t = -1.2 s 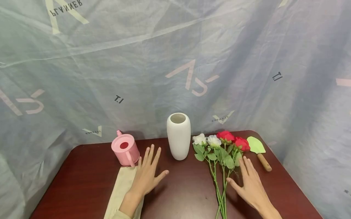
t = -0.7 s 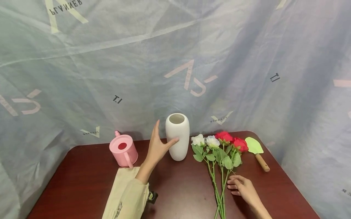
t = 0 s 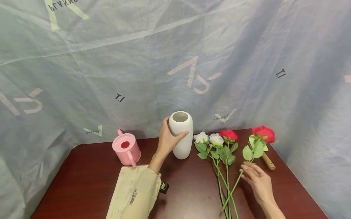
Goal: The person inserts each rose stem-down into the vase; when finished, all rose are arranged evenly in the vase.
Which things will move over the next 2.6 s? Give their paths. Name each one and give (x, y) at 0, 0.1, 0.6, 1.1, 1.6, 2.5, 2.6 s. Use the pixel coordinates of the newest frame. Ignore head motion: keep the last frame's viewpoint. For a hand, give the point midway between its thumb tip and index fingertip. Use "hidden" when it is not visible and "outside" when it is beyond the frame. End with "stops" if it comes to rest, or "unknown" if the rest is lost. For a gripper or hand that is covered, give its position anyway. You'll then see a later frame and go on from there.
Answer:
red rose: (254, 152) (260, 151) (272, 154) (262, 146) (269, 141) (250, 102) (247, 100)
right hand: (246, 165) (251, 165) (263, 163) (253, 155) (250, 148) (227, 107) (222, 105)

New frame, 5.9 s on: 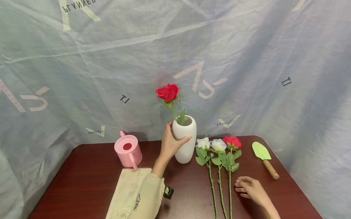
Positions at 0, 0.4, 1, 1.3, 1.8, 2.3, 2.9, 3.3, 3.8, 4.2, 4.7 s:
red rose: (230, 163) (234, 163) (243, 164) (246, 165) (257, 159) (257, 154) (252, 148) (257, 142) (249, 122) (243, 106) (235, 98)
right hand: (240, 180) (233, 179) (239, 179) (243, 174) (246, 170) (243, 160) (244, 154) (248, 145) (241, 122) (229, 110) (218, 106)

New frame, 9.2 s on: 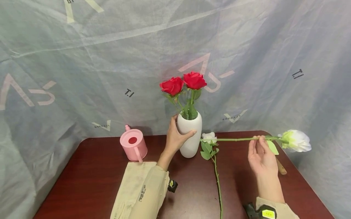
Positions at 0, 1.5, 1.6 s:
white rose: (263, 139) (244, 105) (242, 104)
right hand: (264, 137) (227, 106) (225, 105)

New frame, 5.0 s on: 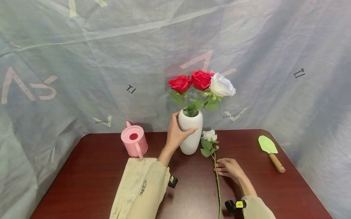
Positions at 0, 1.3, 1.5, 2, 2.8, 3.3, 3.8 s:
white rose: (213, 153) (232, 145) (236, 144) (244, 140) (255, 126) (255, 119) (255, 110)
right hand: (221, 161) (231, 149) (236, 147) (244, 141) (249, 124) (243, 115) (238, 108)

